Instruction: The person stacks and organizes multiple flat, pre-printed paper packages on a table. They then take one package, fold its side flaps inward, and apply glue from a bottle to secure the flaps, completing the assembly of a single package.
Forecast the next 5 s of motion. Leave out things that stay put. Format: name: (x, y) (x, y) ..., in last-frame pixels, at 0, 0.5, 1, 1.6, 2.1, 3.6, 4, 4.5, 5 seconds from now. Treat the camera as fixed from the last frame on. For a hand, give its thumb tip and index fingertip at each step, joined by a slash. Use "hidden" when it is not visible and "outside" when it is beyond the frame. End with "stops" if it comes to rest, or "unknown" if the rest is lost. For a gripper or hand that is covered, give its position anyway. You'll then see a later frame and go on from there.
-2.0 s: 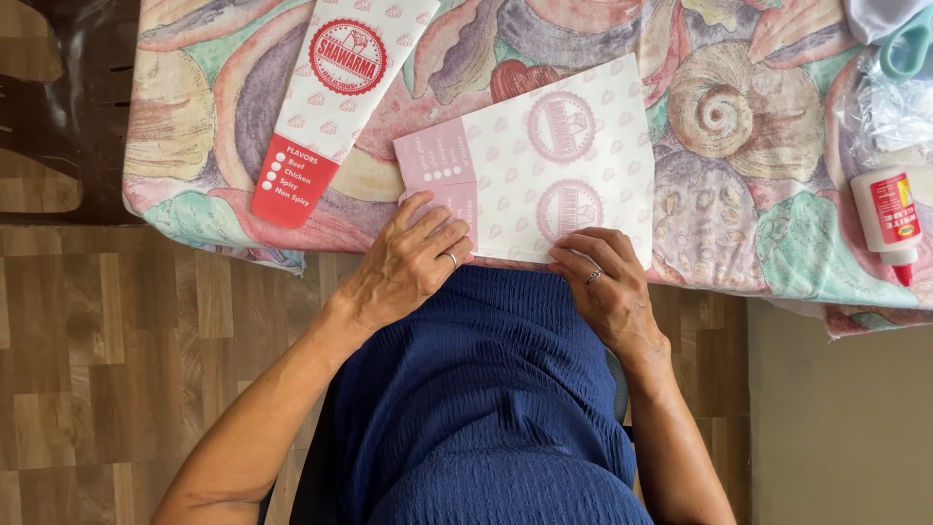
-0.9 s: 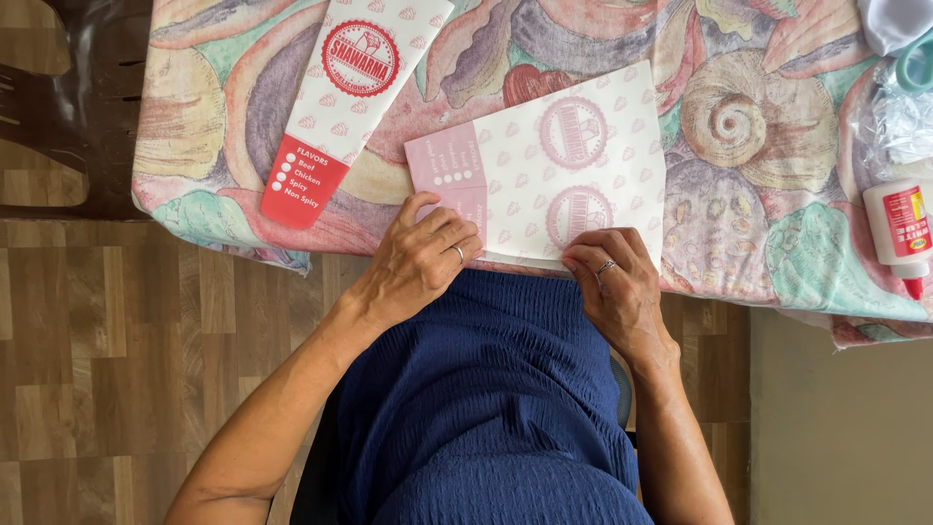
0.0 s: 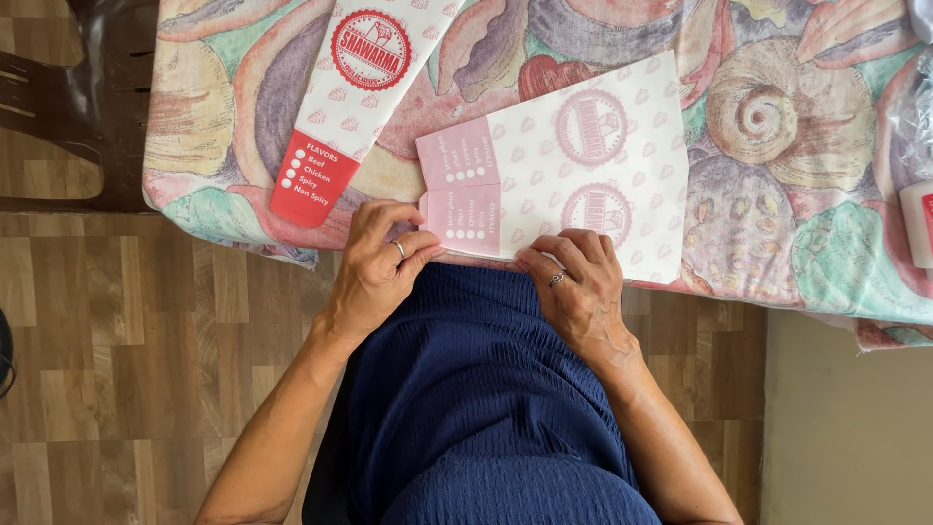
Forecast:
left hand: (441, 241)/(432, 241) (443, 228)/(430, 236) (445, 228)/(427, 238) (468, 268)/(481, 240) (505, 291)/(523, 247) (494, 277)/(593, 248) stops
right hand: (520, 255)/(522, 257) (523, 240)/(530, 245) (525, 242)/(533, 242) (527, 243)/(534, 243) (569, 249)/(571, 250) (632, 264)/(638, 264) (634, 262)/(644, 261) (667, 269)/(681, 252) (644, 296)/(625, 267)

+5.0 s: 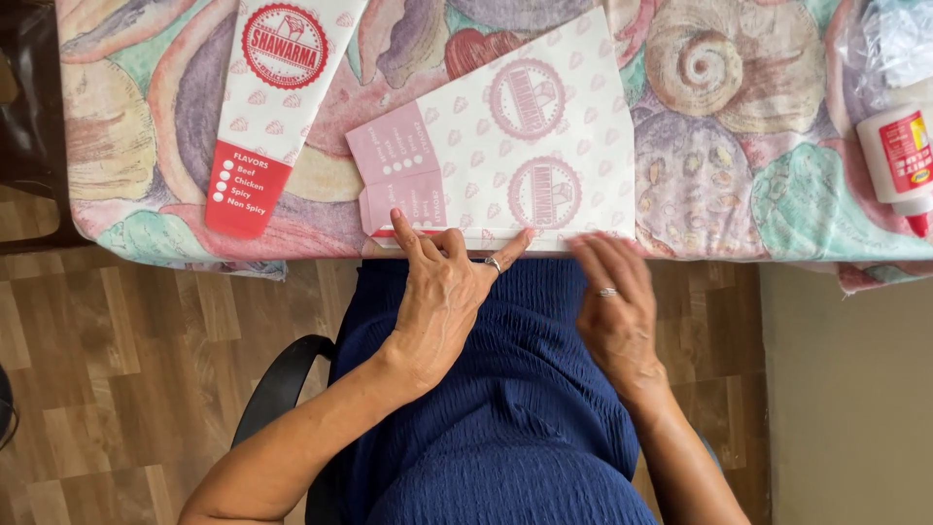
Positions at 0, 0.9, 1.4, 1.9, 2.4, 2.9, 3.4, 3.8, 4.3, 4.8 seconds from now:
white and red shawarma paper wrapper: (504, 149) (497, 160) (499, 158) (499, 160) (492, 161) (495, 163) (489, 166) stops
white glue bottle with red cap: (901, 160) (901, 160) (901, 160) (901, 160) (882, 160) (744, 164) (714, 210) (556, 244) (512, 254) (541, 251)
left hand: (446, 271)/(532, 227) (454, 225)/(412, 216) stops
right hand: (596, 270)/(571, 242) (606, 284)/(568, 236) (612, 292)/(581, 238) (688, 285)/(667, 244) (848, 199)/(913, 174) (774, 157)/(800, 180) (694, 208)/(751, 212) (531, 242)/(569, 227) (500, 251)/(529, 236) (505, 244)/(547, 234)

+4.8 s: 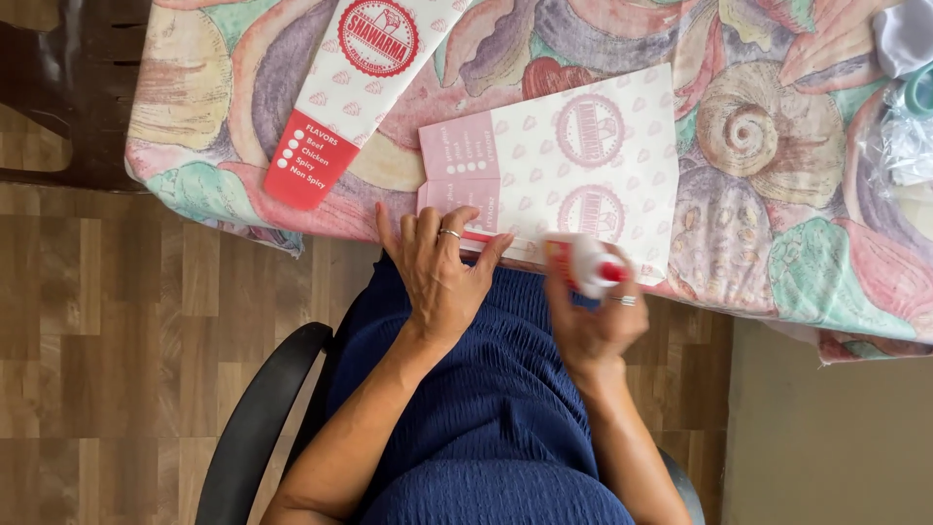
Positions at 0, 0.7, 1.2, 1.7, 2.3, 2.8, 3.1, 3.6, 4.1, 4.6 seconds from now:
white and red shawarma paper wrapper: (558, 175) (555, 177) (554, 180) (553, 180) (549, 181) (552, 181) (554, 181) (552, 169) (547, 173) (540, 187)
white glue bottle with red cap: (589, 265) (537, 245) (497, 240) (446, 216) (318, 135) stops
left hand: (511, 231)/(472, 213) (548, 261)/(527, 221) (498, 239)/(489, 211) (470, 225)/(436, 191) (342, 163)/(284, 106) (490, 264)/(494, 261) (495, 268)/(504, 257) (509, 266)/(511, 241) (515, 263)/(509, 225) (509, 261)/(507, 223)
right hand: (556, 254)/(602, 250) (524, 264)/(551, 236) (542, 266)/(541, 261) (542, 270)/(542, 260) (540, 271)/(542, 259) (550, 258)/(543, 255) (548, 251)/(552, 262) (538, 243)/(551, 256) (560, 86)/(559, 80) (584, 124)/(583, 123)

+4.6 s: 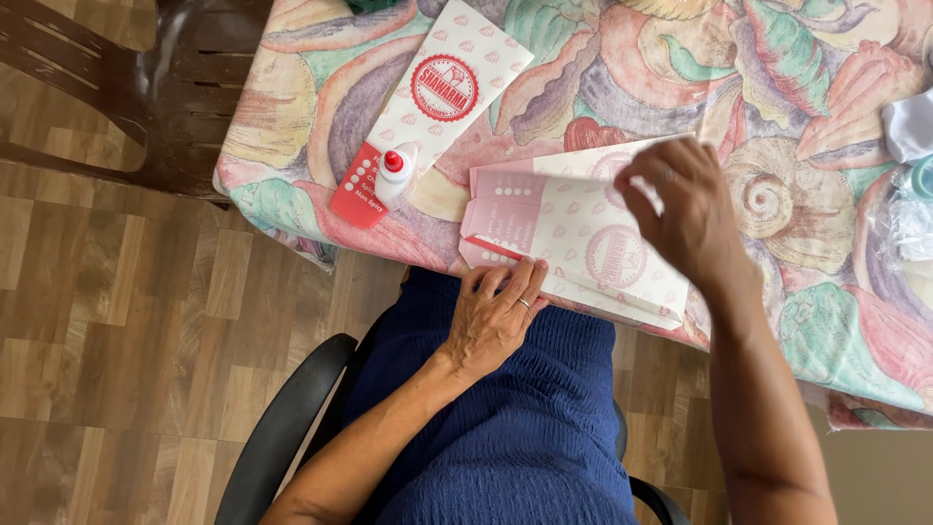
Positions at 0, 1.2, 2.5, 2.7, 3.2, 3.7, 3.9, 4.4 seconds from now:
white and red shawarma paper wrapper: (583, 233) (598, 246) (602, 243) (600, 243) (587, 242) (574, 240) (576, 234) (562, 239)
white glue bottle with red cap: (394, 175) (394, 175) (394, 175) (394, 175) (394, 175) (394, 175) (394, 175) (562, 208)
left hand: (544, 295)/(546, 261) (519, 252)/(508, 255) (520, 243)/(521, 243) (520, 242)/(518, 247) (547, 283)/(536, 253) (525, 268)/(572, 256) (544, 281)/(556, 262) (533, 267)/(564, 255)
right hand: (622, 181)/(621, 181) (593, 284)/(588, 284) (628, 293)/(628, 295) (643, 302)/(641, 303) (647, 305)/(628, 300) (659, 294)/(619, 281) (499, 232)/(492, 161) (544, 227)/(539, 191)

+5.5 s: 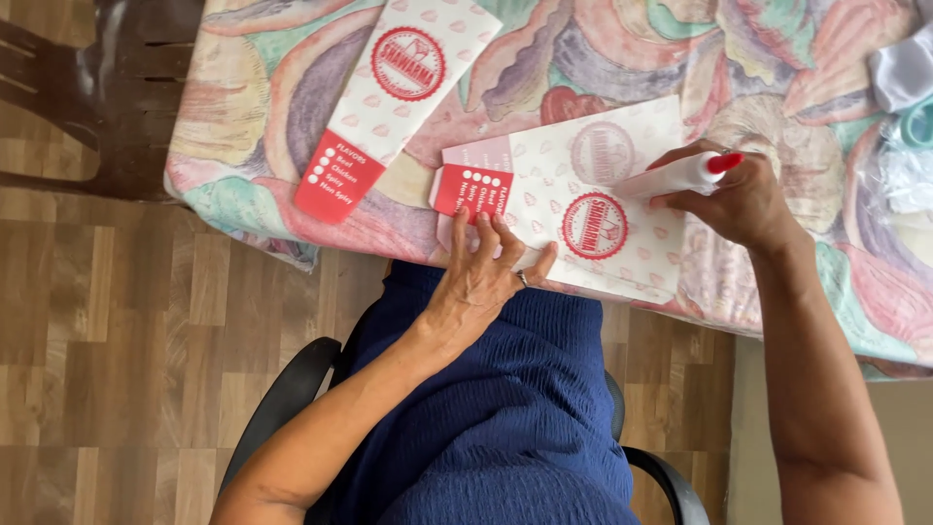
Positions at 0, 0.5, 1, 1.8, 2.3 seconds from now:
white glue bottle with red cap: (671, 176) (642, 179) (660, 264) (481, 147) (741, 200)
left hand: (495, 254)/(553, 241) (529, 273)/(553, 245) (523, 269)/(551, 243) (504, 266)/(569, 257) (528, 295)/(572, 257)
right hand: (654, 202)/(658, 170) (635, 203)/(631, 169) (651, 273)/(652, 246) (474, 180)/(486, 145) (702, 206)/(728, 222)

